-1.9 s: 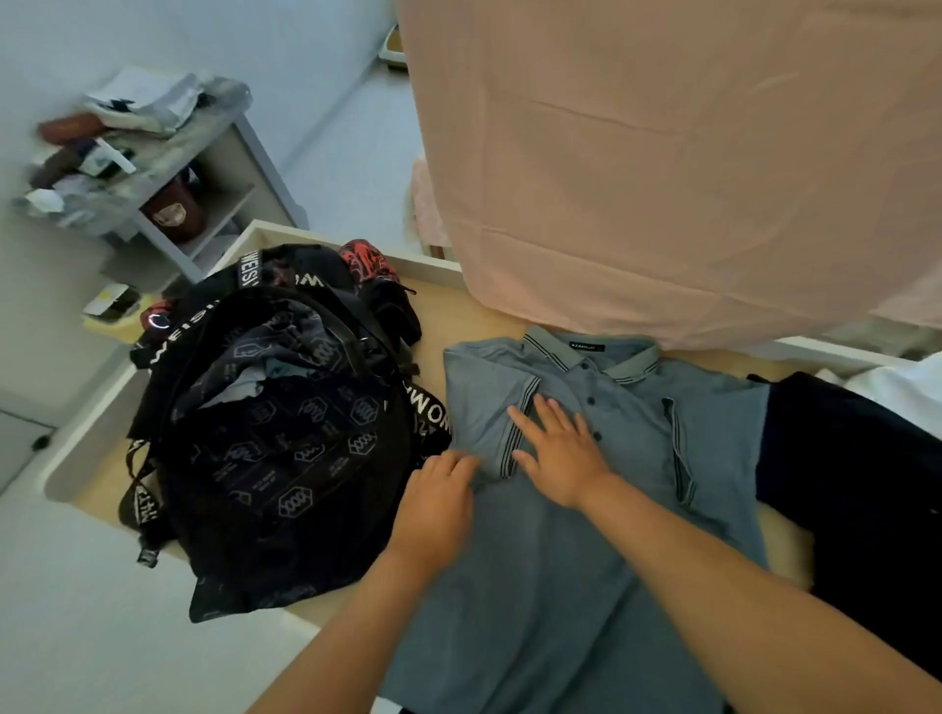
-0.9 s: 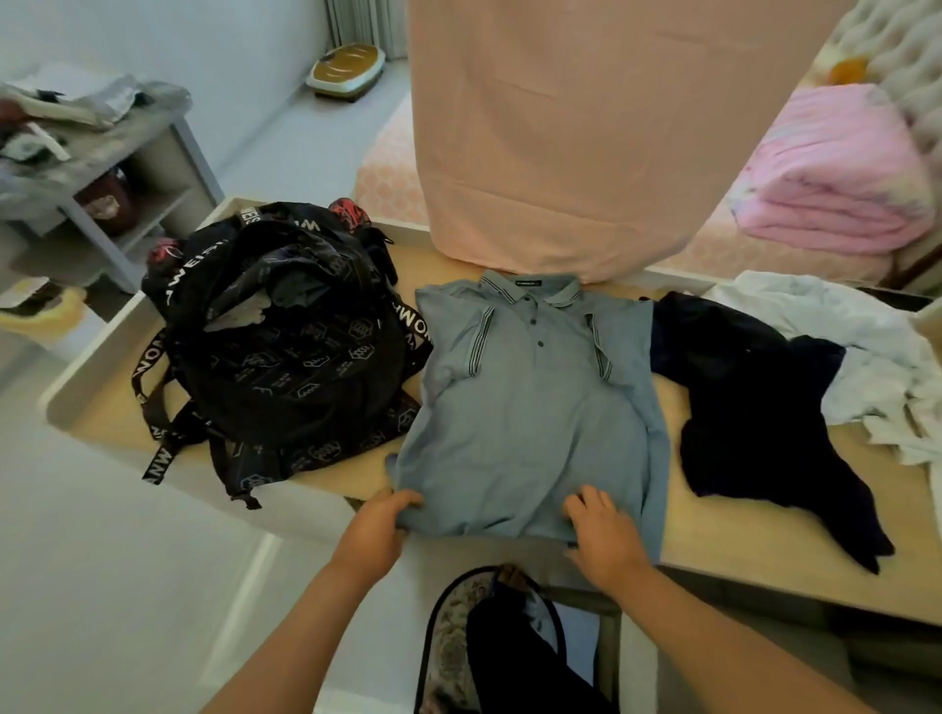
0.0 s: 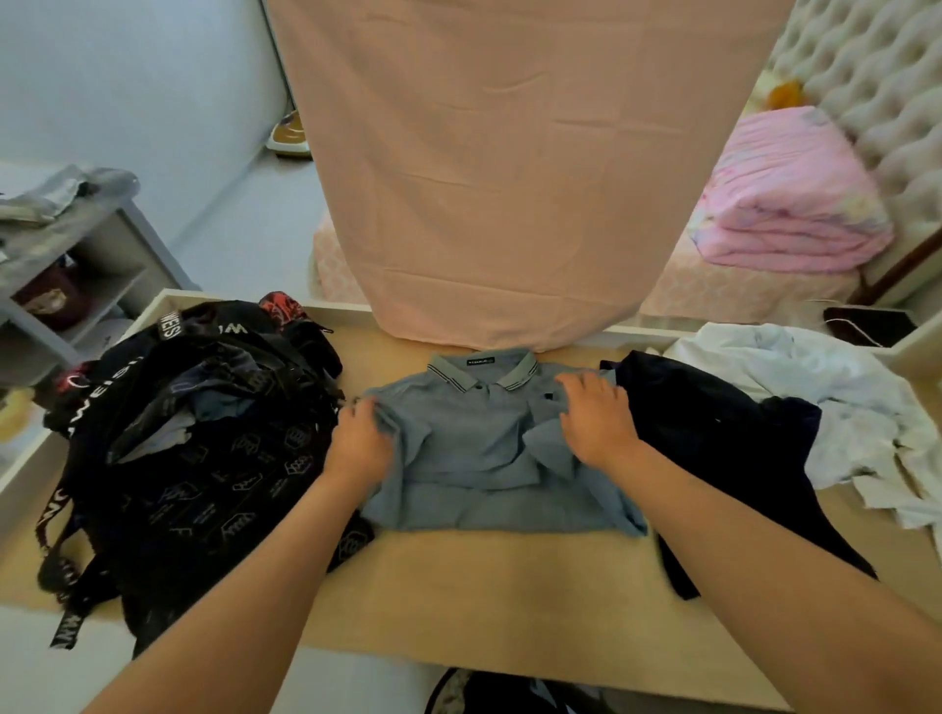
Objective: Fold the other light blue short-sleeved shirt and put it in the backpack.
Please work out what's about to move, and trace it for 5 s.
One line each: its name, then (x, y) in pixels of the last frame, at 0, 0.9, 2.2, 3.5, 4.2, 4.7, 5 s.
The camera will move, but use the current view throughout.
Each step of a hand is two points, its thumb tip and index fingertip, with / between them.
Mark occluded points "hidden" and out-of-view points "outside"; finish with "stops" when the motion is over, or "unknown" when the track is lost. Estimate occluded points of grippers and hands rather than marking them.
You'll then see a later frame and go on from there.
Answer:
light blue polo shirt: (493, 456) (490, 428) (474, 467) (481, 465) (496, 461) (488, 456) (474, 458)
black patterned backpack: (199, 449) (178, 465) (186, 460) stops
left hand: (384, 427)/(374, 401) (281, 532)/(296, 502) (471, 500)/(475, 476) (462, 467)/(464, 470) (491, 472)/(479, 462) (439, 379)/(428, 390) (401, 384)/(399, 386)
right hand: (566, 412)/(559, 377) (306, 504)/(280, 457) (523, 448)/(521, 444) (567, 408)/(557, 413) (573, 438)/(561, 418) (594, 395)/(600, 397) (527, 419)/(503, 394)

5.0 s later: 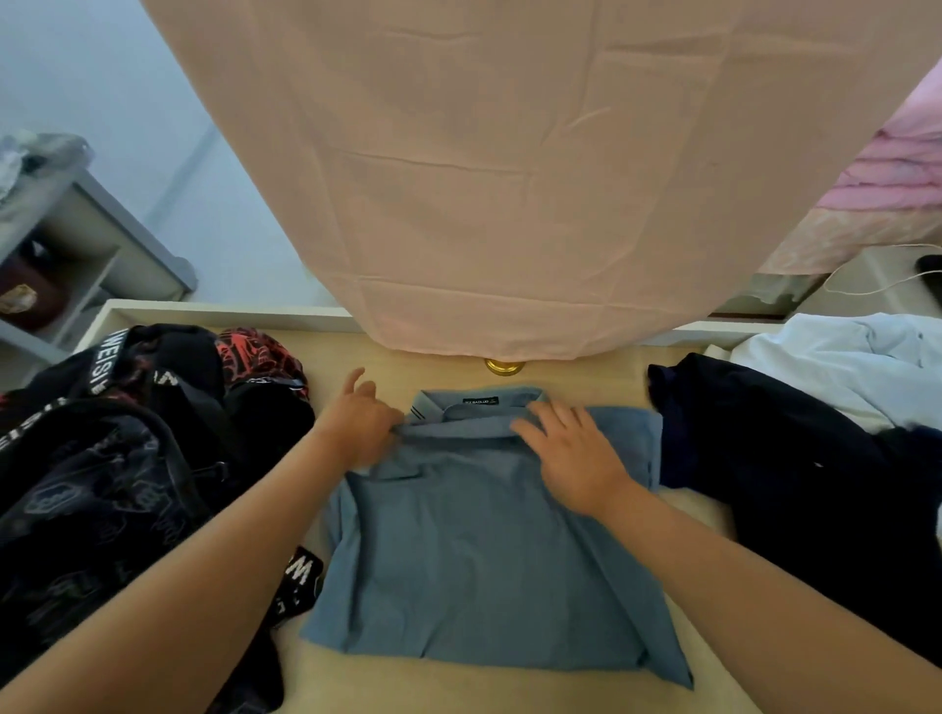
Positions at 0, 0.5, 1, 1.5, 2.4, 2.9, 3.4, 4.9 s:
light blue polo shirt: (493, 537) (487, 530) (480, 519) (475, 564) (474, 558) (513, 583) (528, 551) (506, 547)
left hand: (395, 428)/(394, 425) (373, 515)/(379, 492) (338, 566)/(324, 574) (314, 669)/(288, 652) (521, 709)/(551, 630) (544, 554)/(549, 537) (515, 420)/(515, 419) (367, 703)/(327, 690)
right hand: (559, 465)/(526, 430) (547, 459)/(548, 403) (483, 604)/(475, 530) (527, 666)/(473, 587) (719, 585)/(709, 601) (653, 494)/(652, 467) (640, 390)/(635, 386) (473, 648)/(446, 611)

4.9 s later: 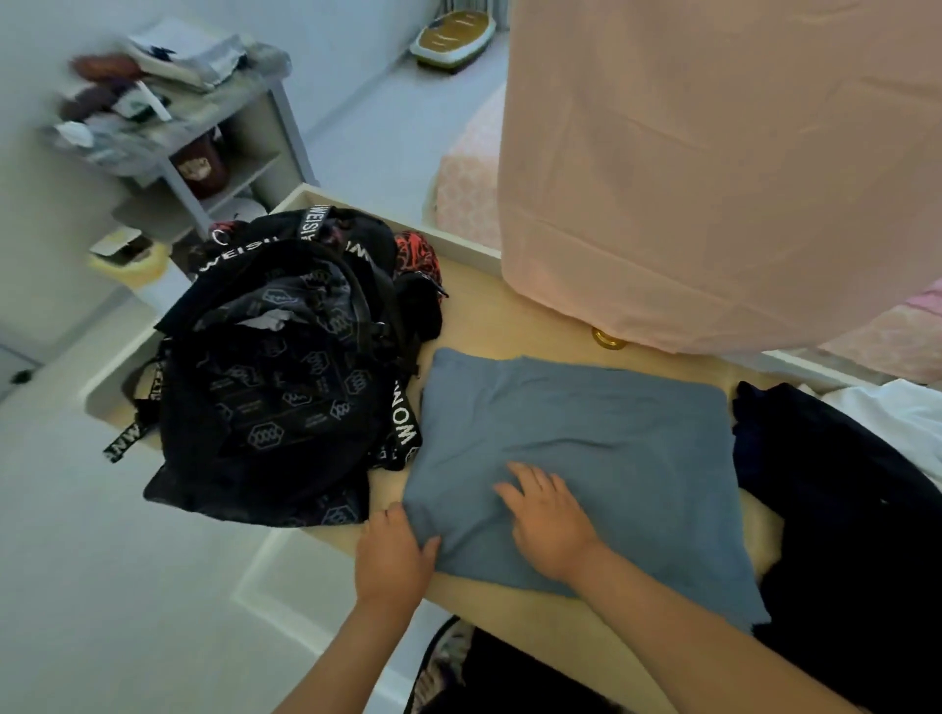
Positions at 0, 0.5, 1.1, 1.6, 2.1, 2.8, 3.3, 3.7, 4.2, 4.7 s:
light blue polo shirt: (581, 471) (583, 481) (622, 479) (575, 462) (571, 465) (568, 482) (579, 485) (575, 485) (584, 487) (578, 527)
left hand: (436, 545)/(406, 525) (454, 509)/(465, 488) (548, 510)/(564, 481) (517, 510)/(531, 499) (445, 456)/(438, 462) (513, 488)/(502, 470) (537, 484)/(555, 470) (576, 451)/(586, 435) (573, 412)/(623, 372) (523, 547)/(507, 536)
right hand: (530, 538)/(511, 506) (511, 524)/(484, 505) (586, 508)/(608, 484) (595, 525)/(593, 463) (635, 545)/(665, 513) (646, 580)/(629, 508) (658, 475)/(645, 463) (661, 420)/(655, 379) (681, 447)/(653, 438) (707, 576)/(689, 554)

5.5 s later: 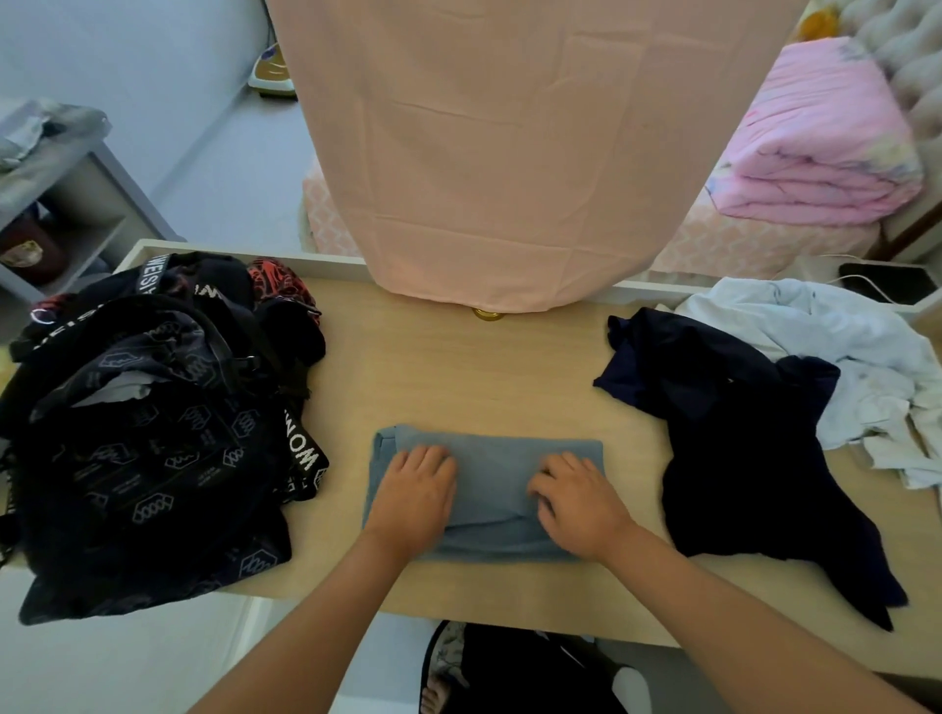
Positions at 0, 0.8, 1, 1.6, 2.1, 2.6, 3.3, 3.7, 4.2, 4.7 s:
light blue polo shirt: (489, 495) (482, 472) (472, 472) (451, 468) (454, 466) (459, 445) (458, 435) (475, 461) (473, 461) (460, 459)
left hand: (450, 482)/(446, 478) (470, 492)/(468, 449) (439, 458)/(466, 417) (468, 580)/(474, 530) (422, 489)/(424, 479) (451, 485)/(463, 459) (449, 528)/(446, 459) (433, 443)/(418, 436) (463, 452)/(446, 426) (453, 444)/(428, 441)
right hand: (540, 503)/(536, 501) (523, 487)/(519, 448) (533, 520)/(507, 471) (514, 543)/(470, 498) (501, 485)/(493, 477) (503, 438)/(509, 430) (499, 485)/(481, 444) (510, 430)/(519, 442) (474, 445)/(471, 412) (470, 442)/(469, 414)

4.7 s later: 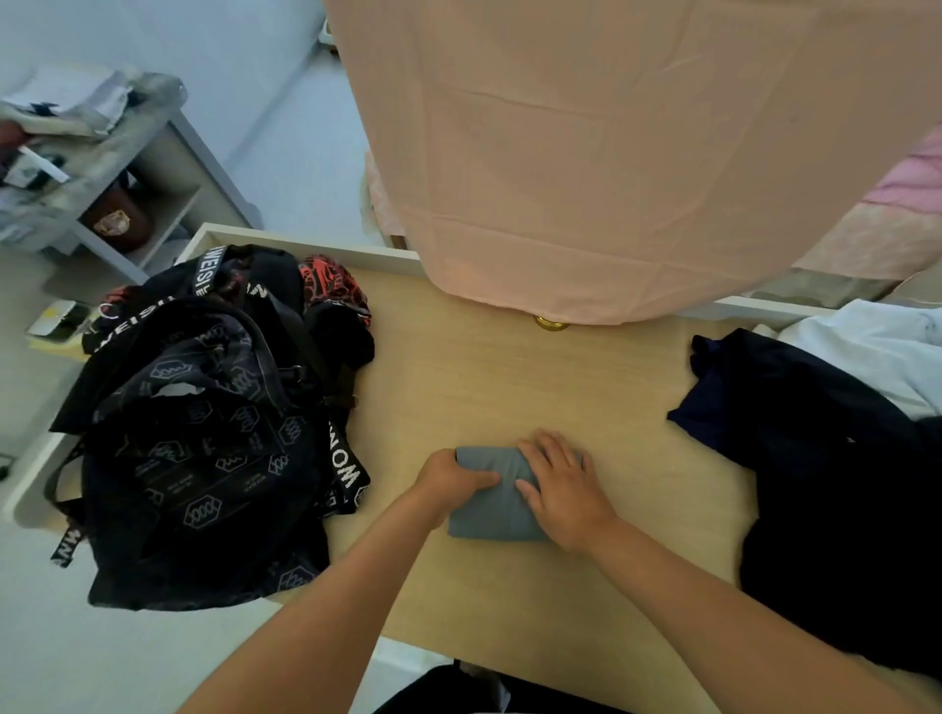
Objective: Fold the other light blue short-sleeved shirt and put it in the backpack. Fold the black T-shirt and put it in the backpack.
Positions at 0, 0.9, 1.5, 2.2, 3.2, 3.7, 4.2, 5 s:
light blue polo shirt: (508, 493) (282, 511) (393, 497) (344, 472) (249, 448) (223, 456) (280, 448) (280, 448)
black patterned backpack: (209, 434) (205, 427) (235, 454) (265, 448) (256, 462) (240, 461) (206, 463) (371, 398)
black Superman T-shirt: (839, 493) (839, 493) (839, 493) (839, 493) hidden hidden hidden (828, 516)
left hand: (500, 476)/(475, 465) (177, 517)/(176, 490) (325, 578)/(332, 559) (244, 342)/(243, 345) (138, 380)/(177, 360) (179, 407)/(186, 362) (300, 332)/(308, 320) (810, 502)/(825, 470)
right hand: (520, 480)/(521, 440) (244, 517)/(266, 499) (358, 494)/(365, 481) (329, 454)/(324, 451) (275, 485)/(215, 433) (240, 495)/(179, 449) (323, 448)/(309, 419) (858, 544)/(913, 512)

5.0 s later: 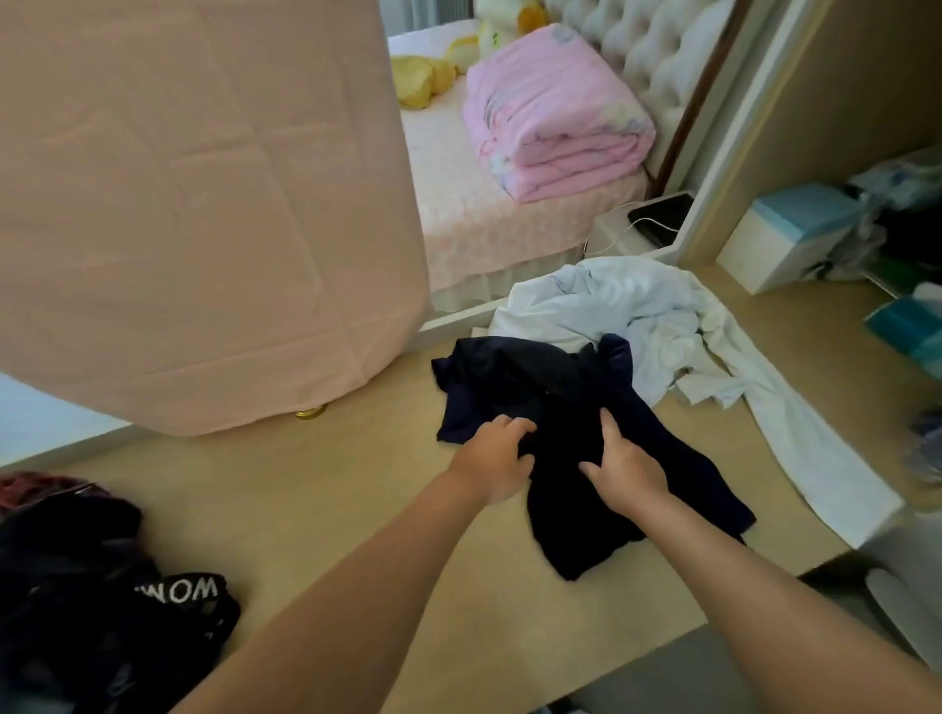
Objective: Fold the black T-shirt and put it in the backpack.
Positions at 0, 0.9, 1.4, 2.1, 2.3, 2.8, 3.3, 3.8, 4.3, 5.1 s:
black Superman T-shirt: (567, 449) (595, 468) (579, 468) (470, 482) (440, 475) (398, 505) (390, 508) (319, 500) (319, 500) (372, 503)
navy blue garment: (670, 449) (670, 449) (532, 407) (514, 399) (551, 409) (541, 422) (546, 454) (513, 488) (526, 493) (583, 390)
left hand: (529, 454)/(532, 423) (546, 396)/(522, 374) (459, 378)/(482, 389) (376, 472)/(367, 437) (451, 507)/(451, 442) (326, 535)/(331, 537) (383, 523)/(391, 471) (432, 462)/(402, 434) (464, 351)/(467, 354) (463, 556)/(459, 527)
right hand: (582, 461)/(602, 416) (550, 407)/(537, 403) (540, 418)/(531, 408) (517, 412)/(509, 357) (478, 470)/(466, 437) (462, 467)/(434, 422) (528, 378)/(524, 380) (445, 438)/(441, 438) (453, 393)/(462, 346) (488, 509)/(457, 472)

